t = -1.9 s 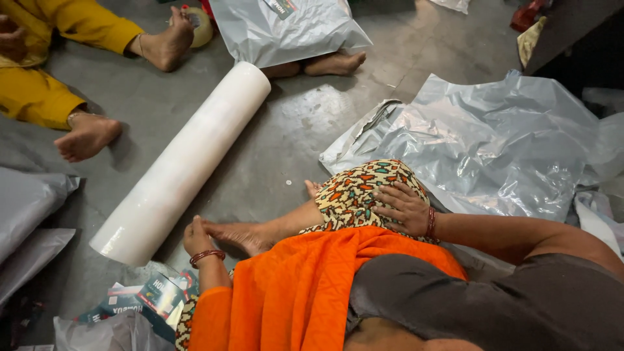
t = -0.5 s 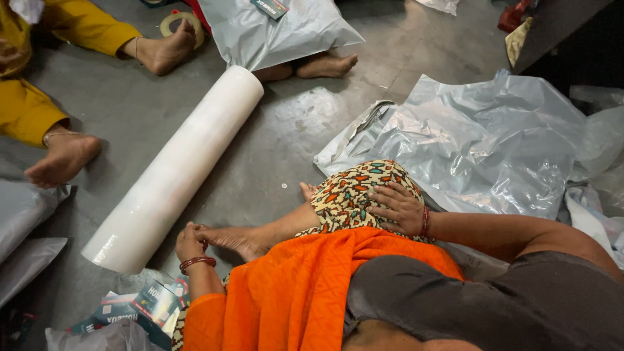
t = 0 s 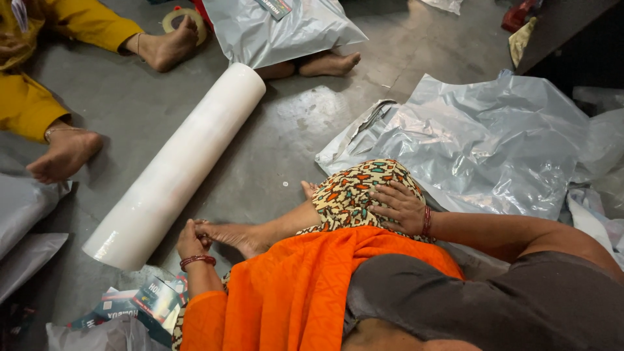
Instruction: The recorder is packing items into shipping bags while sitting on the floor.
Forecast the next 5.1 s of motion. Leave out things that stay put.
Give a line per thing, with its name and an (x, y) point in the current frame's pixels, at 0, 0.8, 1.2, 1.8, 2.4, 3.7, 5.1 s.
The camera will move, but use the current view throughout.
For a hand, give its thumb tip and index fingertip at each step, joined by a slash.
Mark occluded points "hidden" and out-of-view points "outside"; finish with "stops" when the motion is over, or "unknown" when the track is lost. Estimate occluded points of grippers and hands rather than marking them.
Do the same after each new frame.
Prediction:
left hand: (188, 220)/(199, 222) (205, 220)/(202, 214) (195, 216)/(200, 217) (189, 219)/(197, 222) (187, 218)/(198, 221) (188, 218)/(198, 222) (226, 223)/(218, 223)
right hand: (382, 222)/(369, 207) (381, 221)/(368, 205) (381, 222)/(369, 206) (381, 221)/(369, 205) (381, 220)/(369, 205) (382, 222)/(370, 206) (373, 211)/(363, 197)

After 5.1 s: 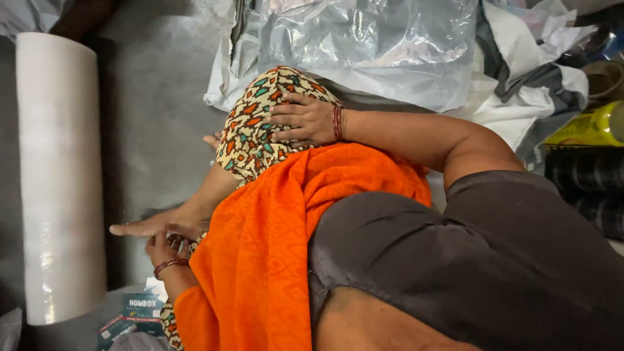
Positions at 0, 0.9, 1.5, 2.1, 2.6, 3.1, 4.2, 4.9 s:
left hand: (161, 230)/(154, 233) (157, 232)/(161, 235) (132, 243)/(124, 246) (115, 260)/(111, 260) (118, 258)/(117, 258) (114, 261)/(111, 257) (115, 264)/(114, 257) (109, 265)/(112, 257)
right hand: (290, 145)/(271, 137) (295, 150)/(275, 144) (297, 156)/(277, 148) (299, 155)/(280, 147) (300, 153)/(282, 144) stops

